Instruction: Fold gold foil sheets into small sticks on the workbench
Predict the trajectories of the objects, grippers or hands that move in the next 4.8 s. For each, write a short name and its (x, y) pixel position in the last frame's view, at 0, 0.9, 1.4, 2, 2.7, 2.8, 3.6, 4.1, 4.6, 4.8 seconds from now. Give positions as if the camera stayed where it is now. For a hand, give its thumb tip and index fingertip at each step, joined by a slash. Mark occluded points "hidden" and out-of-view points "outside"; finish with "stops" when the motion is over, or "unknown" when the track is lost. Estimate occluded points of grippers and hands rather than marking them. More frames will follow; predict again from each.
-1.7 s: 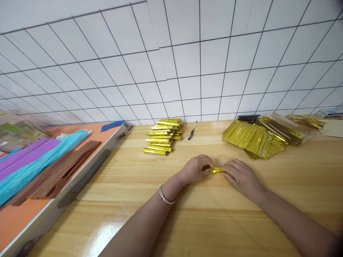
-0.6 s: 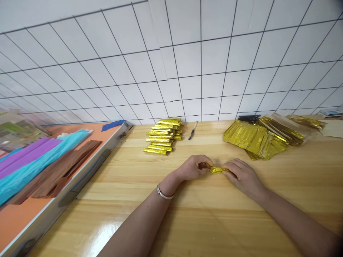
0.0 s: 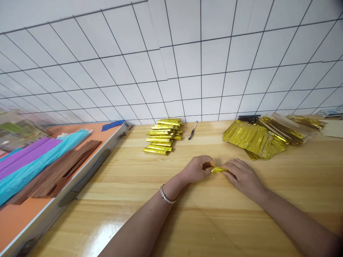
folded gold foil stick: (218, 170) (223, 163) (222, 166) (221, 166) (222, 165) (222, 166) (219, 167) stops
left hand: (212, 170)/(215, 168) (217, 161)/(218, 161) (219, 164)/(219, 166) (218, 166)/(219, 168) (218, 165)/(218, 167) (217, 166)/(218, 168) (217, 167)/(217, 169) (219, 173)/(217, 164) (218, 170)/(218, 171) (219, 171)/(218, 167)
right hand: (226, 171)/(222, 169) (229, 168)/(225, 162) (228, 168)/(224, 164) (227, 170)/(222, 167) (229, 168)/(227, 167) (229, 169)/(227, 167) (225, 172)/(223, 169) stops

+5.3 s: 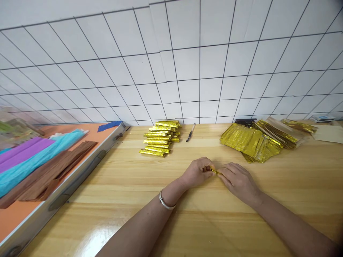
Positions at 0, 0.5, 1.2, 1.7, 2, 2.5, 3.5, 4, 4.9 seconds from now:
left hand: (215, 173)/(215, 172) (214, 175)/(214, 174) (207, 173)/(207, 170) (206, 171)/(209, 167) (206, 170)/(209, 167) (206, 170)/(210, 168) (208, 171)/(210, 168) (208, 172)/(211, 169) (209, 173)/(212, 166)

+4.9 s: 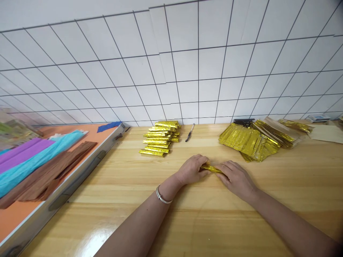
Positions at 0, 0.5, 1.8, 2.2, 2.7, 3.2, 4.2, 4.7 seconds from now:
folded gold foil stick: (212, 168) (212, 168) (197, 144) (208, 152) (165, 120) hidden hidden hidden
left hand: (208, 172)/(211, 165) (206, 169)/(209, 165) (187, 145)/(186, 143) (198, 151)/(197, 148) (155, 109)/(156, 109) (169, 127)/(167, 124) (209, 159)/(209, 158) (213, 163)/(208, 150)
right hand: (220, 174)/(215, 167) (220, 173)/(215, 167) (223, 170)/(221, 157) (223, 169)/(220, 160) (222, 170)/(218, 167) (223, 169)/(220, 164) (242, 145)/(244, 151) (251, 147)/(244, 138)

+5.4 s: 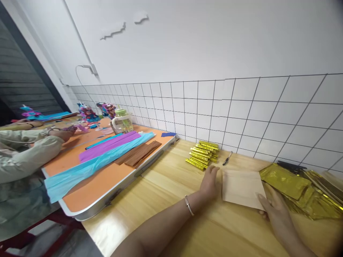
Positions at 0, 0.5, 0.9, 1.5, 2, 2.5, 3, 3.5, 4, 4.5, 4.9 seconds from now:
gold foil sheet with tan backing: (243, 188) (245, 189) (245, 193) (247, 195) (247, 196) (244, 194) (252, 183) (269, 181) (275, 188) stops
left hand: (226, 184)/(221, 169) (237, 204)/(243, 200) (238, 205)/(241, 203) (233, 182)/(232, 184) (230, 184)/(230, 181) (231, 185)/(230, 184) (238, 174)/(235, 174) (256, 170)/(258, 165) (257, 170)/(257, 176) (255, 168)/(256, 175) (249, 169)/(250, 179)
right hand: (260, 198)/(266, 187) (263, 204)/(260, 191) (262, 219)/(254, 207) (258, 193)/(258, 197) (254, 192)/(260, 195) (257, 193)/(261, 193) (264, 186)/(260, 178) (286, 184)/(279, 175) (295, 191)/(292, 185) (298, 190)/(294, 186) (298, 191)/(292, 193)

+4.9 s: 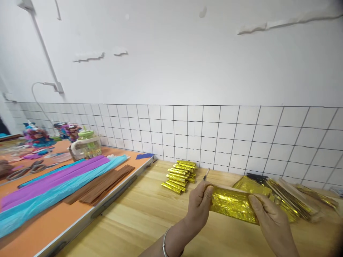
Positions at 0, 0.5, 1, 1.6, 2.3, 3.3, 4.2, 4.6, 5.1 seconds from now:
gold foil sheet with tan backing: (234, 203) (231, 205) (222, 211) (223, 211) (222, 210) (224, 209) stops
left hand: (211, 187)/(213, 196) (210, 188)/(207, 201) (208, 199)/(206, 203) (230, 242)/(228, 215) (221, 242)/(221, 213) (221, 236)/(222, 218) (207, 224)/(213, 216) (206, 223)/(213, 216) (205, 225)/(211, 217)
right hand: (249, 201)/(248, 204) (249, 201)/(255, 215) (236, 204)/(237, 206) (236, 206)/(237, 202) (230, 228)/(228, 207) (231, 236)/(225, 218) (253, 235)/(244, 226) stops

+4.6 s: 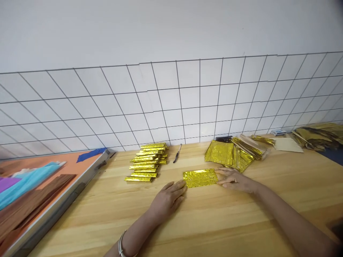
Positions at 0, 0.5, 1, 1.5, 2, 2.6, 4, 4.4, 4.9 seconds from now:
left hand: (183, 197)/(189, 188) (182, 200)/(188, 189) (182, 201)/(188, 189) (182, 202)/(188, 188) (186, 203)/(188, 186) (193, 205)/(193, 187) (203, 191)/(200, 176) (194, 180)/(196, 173) (188, 183)/(187, 169)
right hand: (225, 187)/(218, 184) (224, 188)/(218, 183) (217, 186)/(217, 188) (213, 187)/(209, 182) (196, 207)/(191, 186) (210, 198)/(205, 182) (205, 184)/(204, 169) (211, 179)/(207, 169) (212, 179)/(208, 168)

